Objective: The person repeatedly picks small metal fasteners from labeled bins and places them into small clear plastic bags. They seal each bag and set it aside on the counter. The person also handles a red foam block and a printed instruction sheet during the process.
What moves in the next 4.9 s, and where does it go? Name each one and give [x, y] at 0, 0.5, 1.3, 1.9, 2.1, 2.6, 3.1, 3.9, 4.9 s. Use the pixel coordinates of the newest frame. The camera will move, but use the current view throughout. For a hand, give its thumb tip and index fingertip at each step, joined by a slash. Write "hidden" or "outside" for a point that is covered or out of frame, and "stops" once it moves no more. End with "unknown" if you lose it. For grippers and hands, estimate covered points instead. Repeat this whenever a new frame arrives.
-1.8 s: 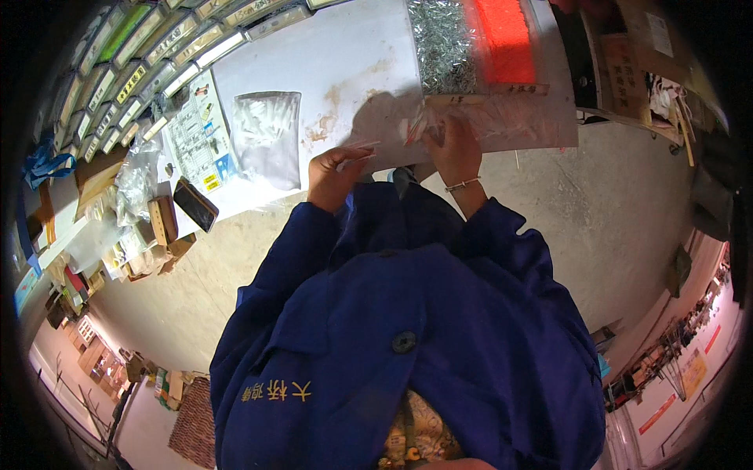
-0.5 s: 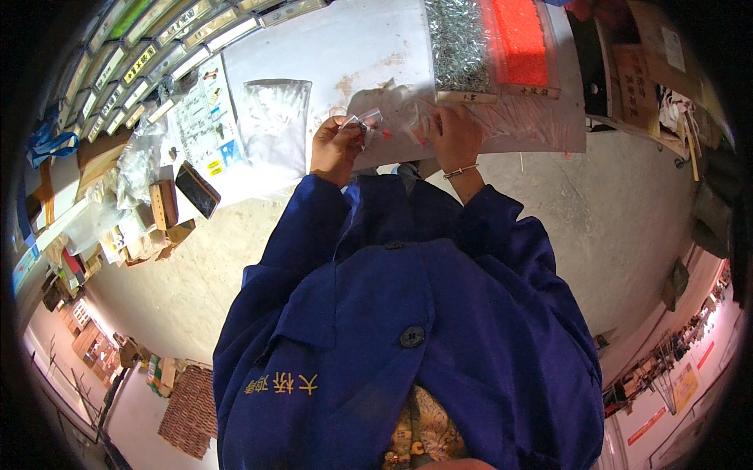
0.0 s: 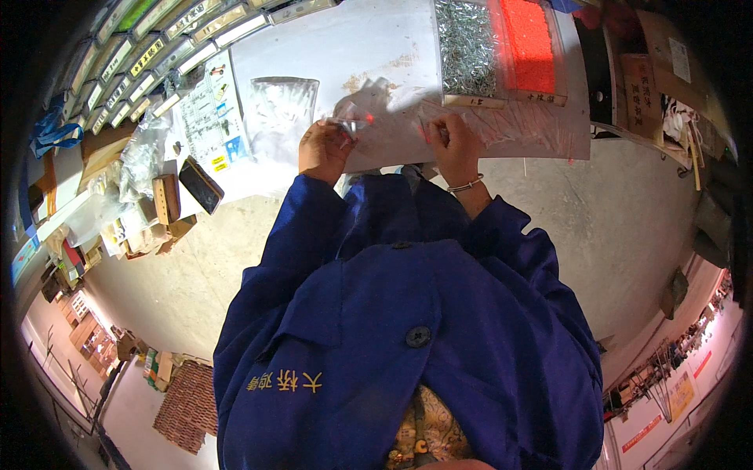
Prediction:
bunch of small clear zip bags: [351, 121] [393, 164] [377, 143] [383, 158] [381, 160] [404, 157] [393, 151] [413, 145] [408, 149]
left hand: [333, 127]/[331, 125] [389, 158]/[396, 148] [373, 150]/[379, 144] [378, 142]/[380, 137] [375, 146]/[379, 138] [406, 131]/[413, 137] [399, 137]/[402, 140] [426, 139]/[428, 132] [415, 128]/[417, 129]
right hand: [430, 126]/[437, 124] [406, 160]/[407, 149] [423, 122]/[432, 119] [405, 157]/[405, 152] [467, 132]/[476, 127] [461, 150]/[467, 148] [464, 125]/[472, 120] [442, 138]/[448, 134] [465, 144]/[467, 138]

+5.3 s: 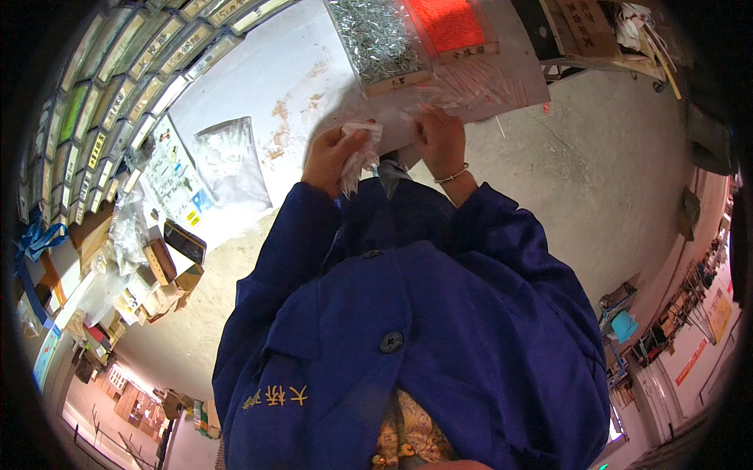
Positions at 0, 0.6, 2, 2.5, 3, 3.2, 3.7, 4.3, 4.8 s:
bunch of small clear zip bags: [360, 153] [364, 155] [383, 162] [385, 162] [385, 159] [388, 161] [392, 161] [389, 163] [395, 158]
left hand: [361, 132]/[366, 133] [364, 136]/[366, 130] [390, 149]/[386, 142] [393, 147]/[391, 142] [391, 144]/[388, 135] [395, 147]/[394, 139] [398, 143]/[394, 135] [393, 144]/[395, 138] [399, 142]/[401, 132]
right hand: [415, 128]/[418, 125] [448, 100]/[456, 95] [439, 111]/[443, 104] [436, 126]/[437, 120] [466, 94]/[474, 86] [462, 98]/[470, 92] [460, 87]/[468, 79] [458, 78]/[461, 75] [418, 132]/[417, 121]

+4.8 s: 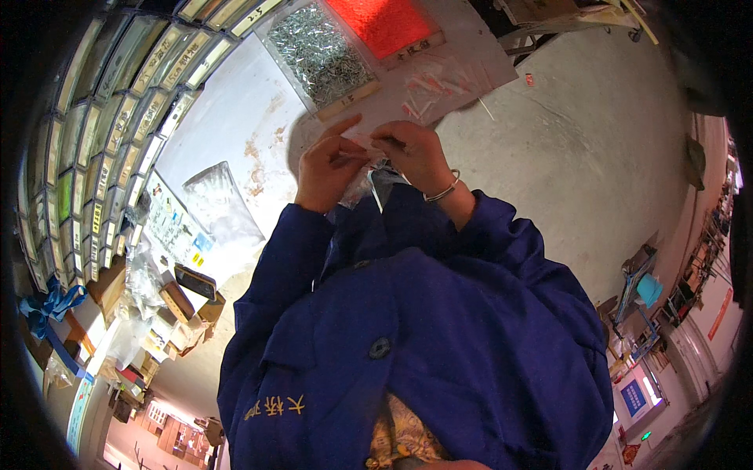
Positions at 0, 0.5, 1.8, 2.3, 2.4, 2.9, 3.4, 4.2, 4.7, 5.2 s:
bunch of small clear zip bags: [364, 175] [361, 176] [362, 177] [357, 179] [355, 178] [360, 173] [358, 174] [359, 172] [359, 176] [344, 185]
left hand: [364, 158]/[363, 148] [358, 159]/[360, 146] [367, 164]/[366, 160] [354, 160]/[351, 147] [354, 160]/[349, 144] [362, 161]/[361, 154] [355, 158]/[350, 143] [359, 154]/[354, 150] [359, 152]/[344, 122] [339, 173]/[336, 158]
right hand: [379, 145]/[376, 134] [435, 97]/[442, 91] [392, 154]/[381, 141] [423, 89]/[422, 81] [415, 92]/[414, 85] [389, 153]/[381, 143] [459, 74]/[469, 63] [440, 90]/[448, 86] [433, 100]/[437, 94] [476, 80]/[492, 74]

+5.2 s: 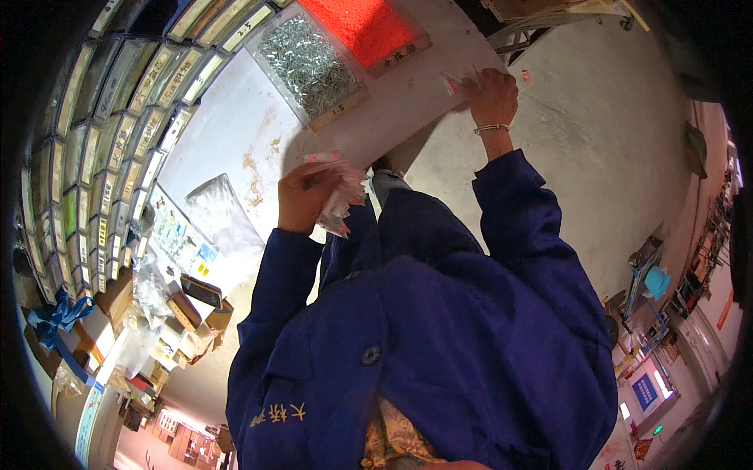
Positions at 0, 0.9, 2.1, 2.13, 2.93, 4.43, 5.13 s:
bunch of small clear zip bags: [340, 193] [334, 280] [400, 251] [399, 249] [397, 245] [241, 221] [232, 225]
left hand: [335, 181]/[332, 166] [321, 274]/[308, 257] [386, 244]/[388, 238] [387, 244]/[388, 237] [386, 240]/[388, 234] [219, 235]/[218, 231] [241, 245]/[217, 250]
right hand: [468, 81]/[484, 73] [324, 266]/[324, 267] [420, 197]/[421, 194] [419, 195]/[419, 191] [412, 188]/[405, 182] [232, 213]/[230, 208] [254, 243]/[240, 225]

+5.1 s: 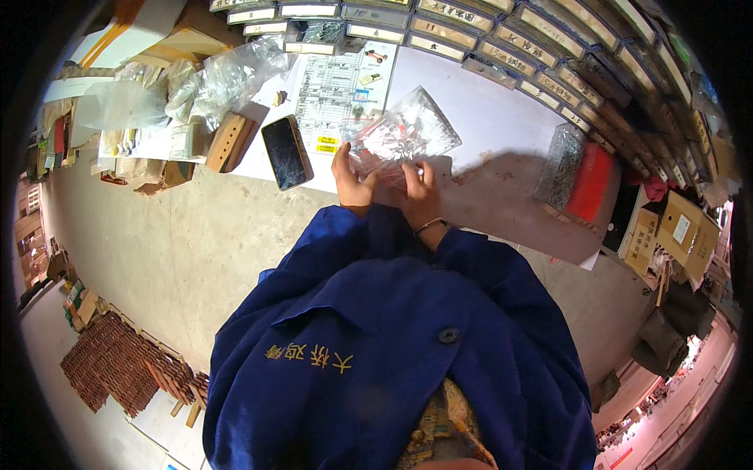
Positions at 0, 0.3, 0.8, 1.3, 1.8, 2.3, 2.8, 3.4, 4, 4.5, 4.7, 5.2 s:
bunch of small clear zip bags: [382, 150] [388, 146] [390, 146] [400, 142] [385, 150] stops
clear drawer of red plastic parts: [591, 183] [591, 183] [591, 183] [591, 183] [583, 184] [620, 189] [628, 160] [640, 119] stops
clear drawer of metal fasteners: [560, 168] [560, 168] [560, 168] [560, 168] [560, 168] [560, 168] [560, 168] [560, 168] [578, 195] [605, 189] [607, 183] [612, 181]
left hand: [376, 173]/[347, 147] [384, 178]/[369, 146] [382, 179]/[346, 146] [416, 173]/[407, 148] [529, 200]/[524, 179] [612, 235]/[603, 192] [614, 173]/[598, 155] [542, 167]/[529, 157] [545, 201]/[542, 201] [578, 189]/[573, 187] [579, 182]/[575, 180] [567, 196]/[563, 190]
right hand: [394, 188]/[405, 164] [409, 158]/[422, 145] [422, 163]/[443, 145] [574, 224]/[577, 224] [587, 212]/[586, 212] [627, 217]/[624, 209] [634, 197]/[628, 188] [586, 174]/[588, 175] [577, 220]/[575, 224] [601, 206]/[599, 212] [601, 198]/[598, 201] [596, 215]/[595, 209]

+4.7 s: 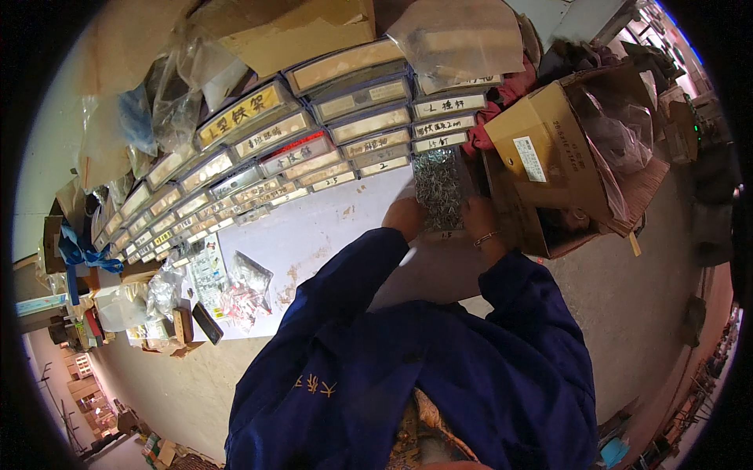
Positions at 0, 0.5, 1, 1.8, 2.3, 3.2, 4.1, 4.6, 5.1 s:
bunch of small clear zip bags: [241, 303] [241, 303] [241, 303] [241, 303] [241, 303] [241, 303] [241, 303] [253, 298] [223, 283]
clear drawer of metal fasteners: [440, 190] [442, 183] [433, 160] [426, 157] hidden hidden hidden hidden hidden
small labeled drawer of dark metal parts: [180, 258] [180, 258] [180, 258] [180, 258] [180, 258] [200, 236] [185, 240] stops
left hand: [417, 214]/[416, 214] [389, 247]/[389, 242] [308, 329]/[308, 324] [252, 346]/[252, 341] [205, 294]/[207, 287] [200, 234]/[207, 227] [249, 329]/[236, 318] [261, 321]/[253, 312] [235, 290]/[227, 282]
right hand: [462, 202]/[466, 207] [467, 226]/[469, 218] [448, 162]/[441, 159] [343, 184]/[337, 182] [288, 179]/[281, 182] [332, 286]/[330, 281] [286, 302]/[282, 282] [290, 288]/[305, 271] [236, 291]/[234, 284]

